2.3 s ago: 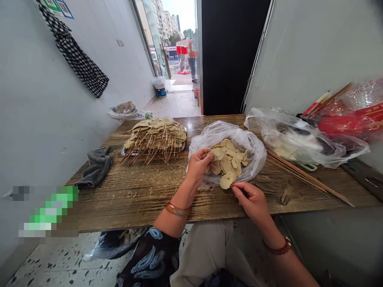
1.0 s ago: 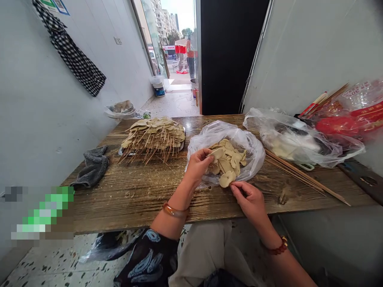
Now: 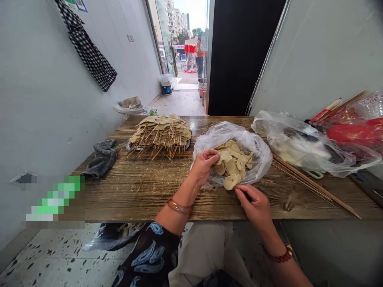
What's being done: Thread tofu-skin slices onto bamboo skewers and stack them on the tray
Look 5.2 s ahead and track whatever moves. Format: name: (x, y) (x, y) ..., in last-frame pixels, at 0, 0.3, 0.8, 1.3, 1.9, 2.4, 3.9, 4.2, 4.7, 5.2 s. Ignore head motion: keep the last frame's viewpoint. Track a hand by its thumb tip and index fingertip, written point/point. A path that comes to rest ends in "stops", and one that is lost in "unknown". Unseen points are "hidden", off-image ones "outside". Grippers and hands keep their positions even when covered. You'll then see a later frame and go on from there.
bamboo skewer with tofu-skin slices: (230, 182) (231, 182) (230, 181) (232, 181) (233, 180) (229, 175) (245, 173) stops
tofu-skin slice: (223, 155) (224, 157) (224, 157) (230, 161) (232, 163) (223, 155) (243, 163) stops
left hand: (223, 157)/(219, 155) (225, 157)/(220, 157) (222, 156)/(220, 156) (228, 163)/(224, 162) (234, 165)/(233, 159) (226, 157)/(226, 155) (218, 156)/(219, 156) (226, 167)/(230, 161) (230, 166)/(231, 165) (228, 165)/(230, 166)
right hand: (237, 190)/(233, 190) (237, 189)/(233, 190) (238, 189)/(233, 190) (239, 188)/(234, 189) (240, 188)/(235, 188) (239, 189)/(233, 187) (250, 186)/(245, 183) stops

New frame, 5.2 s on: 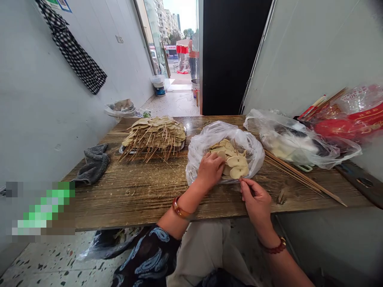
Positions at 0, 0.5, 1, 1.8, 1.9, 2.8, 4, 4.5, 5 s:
bamboo skewer with tofu-skin slices: (237, 171) (226, 179) (223, 180) (222, 181) (223, 181) (222, 181) (225, 179) (224, 179) (221, 175)
tofu-skin slice: (236, 161) (222, 169) (218, 172) (218, 172) (219, 172) (217, 173) (221, 170) (221, 171) (219, 168)
tofu-skin slice: (220, 155) (209, 151) (204, 148) (204, 148) (206, 148) (207, 151) (219, 157) (218, 159) (214, 156)
left hand: (222, 164)/(224, 165) (207, 150)/(204, 149) (203, 149)/(199, 147) (206, 151)/(204, 149) (207, 152)/(205, 150) (204, 151)/(201, 151) (218, 159)/(214, 158) (220, 160)/(221, 158) (218, 158)/(216, 156)
right hand: (242, 183)/(238, 180) (235, 189)/(230, 188) (231, 190)/(226, 191) (230, 189)/(227, 190) (231, 189)/(227, 190) (230, 191)/(225, 191) (233, 188)/(228, 188) stops

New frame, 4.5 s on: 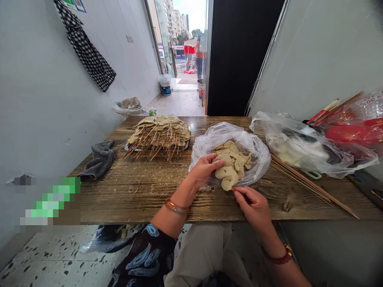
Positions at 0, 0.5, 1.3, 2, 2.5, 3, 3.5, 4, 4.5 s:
bamboo skewer with tofu-skin slices: (228, 182) (225, 177) (233, 173) (252, 169) (250, 169) (248, 170) (226, 178) (224, 179) (223, 179)
tofu-skin slice: (225, 173) (224, 170) (233, 167) (251, 162) (249, 162) (247, 163) (224, 170) (221, 172) (221, 172)
tofu-skin slice: (223, 160) (219, 158) (229, 158) (250, 151) (249, 150) (246, 151) (220, 161) (216, 162) (216, 162)
tofu-skin slice: hidden hidden hidden hidden (222, 159) (213, 155) (206, 149) stops
left hand: (225, 162)/(226, 160) (223, 159)/(221, 158) (230, 166)/(228, 166) (214, 156)/(216, 155) (220, 168)/(223, 168) (210, 153)/(208, 151) (208, 150)/(203, 150) (205, 150)/(202, 147) (208, 151)/(205, 149)
right hand: (237, 192)/(232, 193) (236, 192)/(231, 191) (241, 188)/(237, 182) (254, 187)/(251, 180) (253, 187)/(249, 180) (252, 188)/(248, 181) (239, 194)/(232, 188) (236, 194)/(229, 191) (235, 194)/(228, 190)

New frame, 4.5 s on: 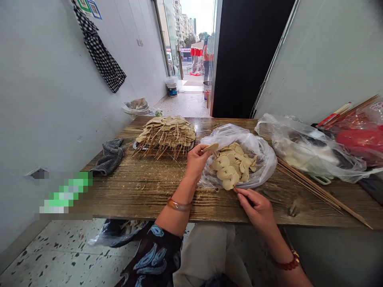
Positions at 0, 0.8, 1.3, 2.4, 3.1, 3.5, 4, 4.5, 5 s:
bamboo skewer with tofu-skin slices: (228, 179) (228, 179) (227, 180) (230, 178) (232, 177) (227, 172) (221, 171) (222, 169) (229, 167)
tofu-skin slice: (226, 173) (226, 172) (224, 174) (227, 172) (230, 170) (225, 166) (219, 164) (221, 164) (228, 162)
tofu-skin slice: (221, 163) (221, 163) (220, 163) (223, 162) (228, 162) (223, 159) (217, 156) (218, 157) (225, 153)
tofu-skin slice: (211, 148) (214, 151) (213, 152) (220, 153) (225, 154) (218, 150) (211, 149) (214, 150) (222, 145)
left hand: (213, 151)/(211, 149) (214, 151)/(210, 149) (211, 151)/(208, 151) (218, 153)/(214, 153) (224, 154)/(228, 154) (222, 153)/(223, 150) (215, 150)/(218, 149) (216, 149)/(220, 148) (231, 164)/(231, 162)
right hand: (239, 195)/(232, 191) (240, 196)/(233, 191) (239, 197)/(232, 192) (240, 195)/(234, 191) (243, 194)/(237, 189) (237, 192)/(232, 189) (228, 190)/(224, 187) (230, 188)/(226, 187) (234, 186)/(230, 183)

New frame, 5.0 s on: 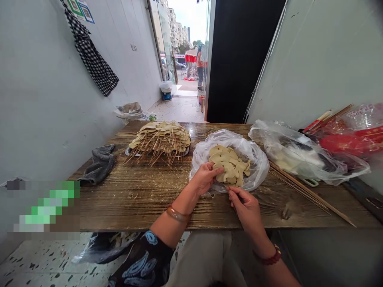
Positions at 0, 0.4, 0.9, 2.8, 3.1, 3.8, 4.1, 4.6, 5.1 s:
bamboo skewer with tofu-skin slices: (224, 173) (225, 174) (224, 169) (153, 133) (146, 133) (154, 133) hidden hidden hidden
left hand: (226, 170)/(226, 168) (228, 171)/(228, 171) (206, 153)/(211, 157) (203, 156)/(210, 160) unknown
right hand: (230, 192)/(226, 188) (230, 191)/(226, 189) (231, 190)/(227, 187) (167, 129)/(162, 130) (157, 137)/(158, 141) (188, 128)/(186, 126) (258, 143)/(255, 138) (282, 177)/(278, 174) (279, 174)/(280, 177)

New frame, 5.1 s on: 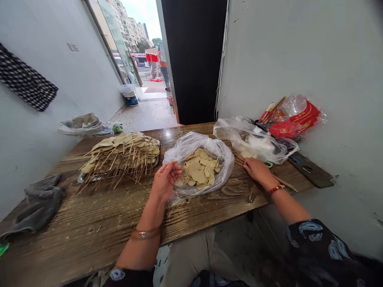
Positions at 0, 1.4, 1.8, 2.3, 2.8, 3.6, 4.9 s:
bamboo skewer: hidden (216, 190) (212, 195) (219, 211) (211, 219) (205, 227) (204, 230)
tofu-skin slice: hidden (197, 171) (199, 178) (207, 198) (202, 205) (195, 216) (197, 220)
left hand: (174, 164)/(176, 163) (198, 177)/(199, 178) (200, 179)/(194, 176) (207, 200)/(202, 196) (200, 207)/(198, 200) (197, 220)/(195, 218) (194, 222)/(192, 217)
right hand: (244, 166)/(245, 168) (222, 192)/(218, 192) (221, 203)/(213, 197) (233, 235)/(223, 224) (225, 244)/(214, 231) (216, 247)/(206, 233) (216, 253)/(206, 242)

